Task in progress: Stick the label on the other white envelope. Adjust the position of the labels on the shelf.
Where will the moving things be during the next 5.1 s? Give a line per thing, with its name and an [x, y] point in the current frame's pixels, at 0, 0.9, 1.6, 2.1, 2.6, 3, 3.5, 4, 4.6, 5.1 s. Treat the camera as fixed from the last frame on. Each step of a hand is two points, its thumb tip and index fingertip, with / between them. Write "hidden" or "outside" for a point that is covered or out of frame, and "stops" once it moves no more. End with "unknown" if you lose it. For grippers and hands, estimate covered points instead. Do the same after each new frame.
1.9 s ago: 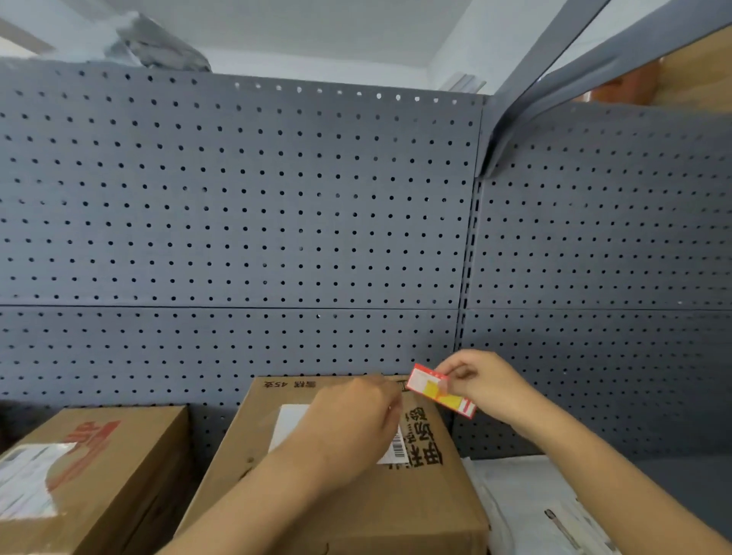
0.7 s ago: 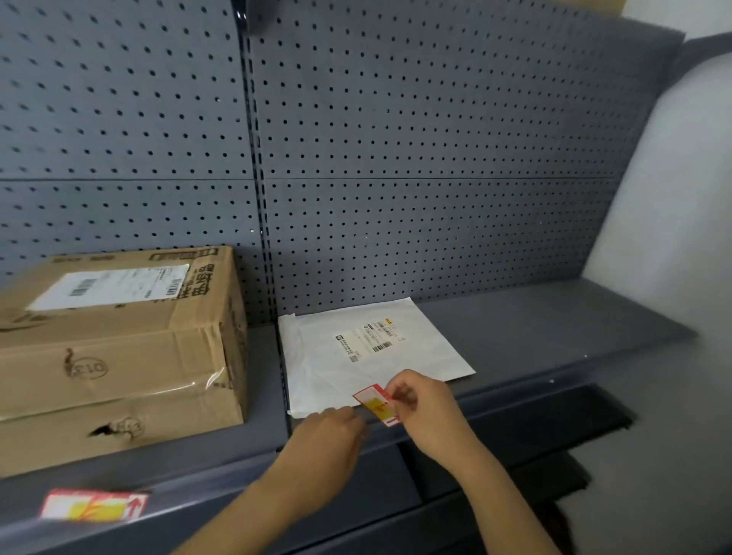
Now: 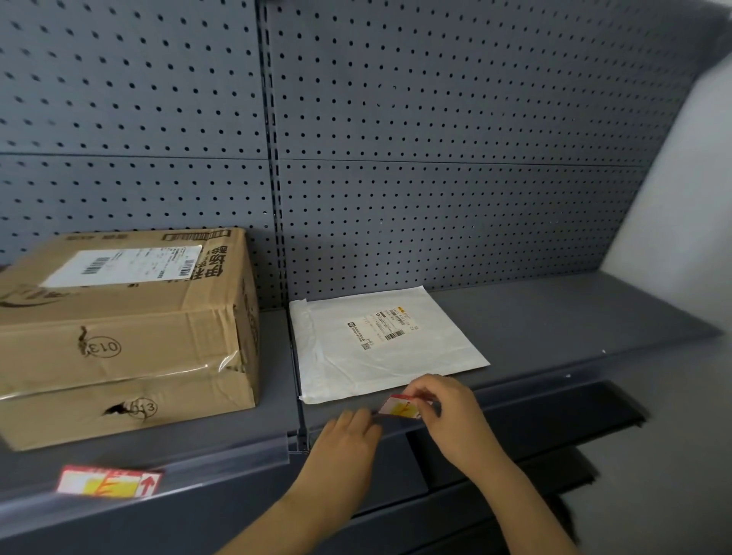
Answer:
red and yellow label F: [403, 407] [411, 415] [412, 423] stops
red and yellow label E: [109, 483] [109, 483] [109, 483] [109, 483] [109, 483] [109, 483] [111, 484] [115, 485] [127, 489] [128, 492]
left hand: [357, 445]/[379, 419] [389, 398]/[404, 380] [372, 431]/[401, 410] [374, 437]/[399, 404] [354, 459]/[380, 420] [211, 486]/[244, 442] [52, 478]/[77, 460] [71, 469]/[82, 471] [77, 480]/[102, 469] outside/[98, 531]
right hand: [413, 401]/[405, 398] [430, 415]/[426, 394] [429, 421]/[416, 403] [427, 431]/[418, 396] [377, 443]/[369, 417] [264, 470]/[258, 443] [142, 500]/[140, 475] [142, 482]/[140, 461] [147, 477]/[139, 465] [133, 494]/[122, 475]

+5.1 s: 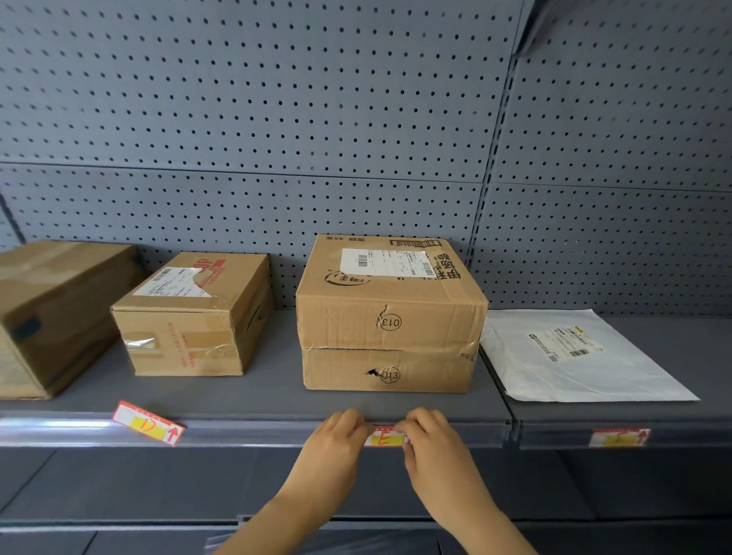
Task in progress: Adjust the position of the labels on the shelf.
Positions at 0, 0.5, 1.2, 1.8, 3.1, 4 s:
red and yellow label D: [148, 423] [148, 423] [150, 426] [150, 427] [147, 435] [126, 436]
left hand: [348, 493]/[374, 460] [333, 443]/[354, 414] [105, 422]/[135, 405] [118, 400]/[128, 404] [108, 442]/[142, 416] outside
right hand: [402, 438]/[389, 422] [395, 437]/[390, 422] [189, 455]/[189, 447] [179, 443]/[177, 438] [156, 433]/[160, 426] outside

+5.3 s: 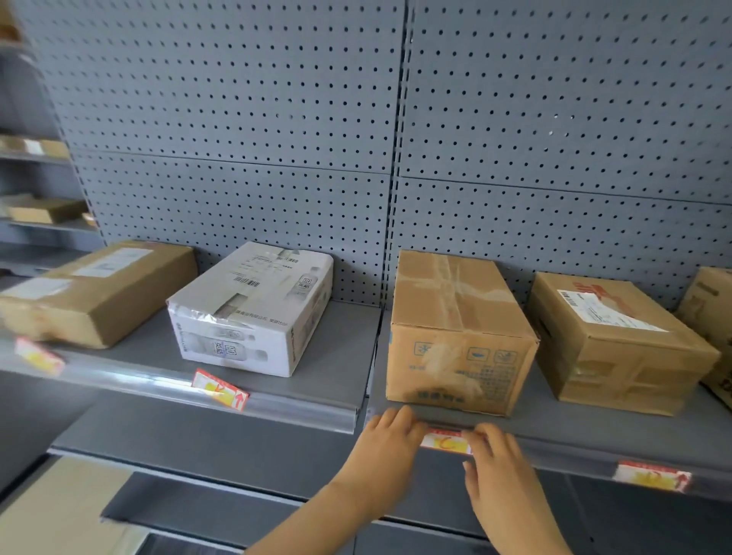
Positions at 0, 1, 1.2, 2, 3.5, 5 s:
red and yellow label C: [446, 441] [395, 432] [395, 432] [395, 432] hidden hidden
red and yellow label B: [220, 389] [214, 391] [210, 396] [208, 396] [138, 389] [138, 389]
left hand: [403, 448]/[424, 420] [198, 364]/[211, 370] [197, 390]/[195, 395] [158, 446]/[199, 409] [8, 348]/[27, 349] outside/[29, 377]
right hand: [462, 466]/[460, 434] [227, 394]/[224, 379] [222, 388]/[221, 386] [232, 410]/[219, 389] [27, 376]/[29, 370] [29, 384]/[22, 362]

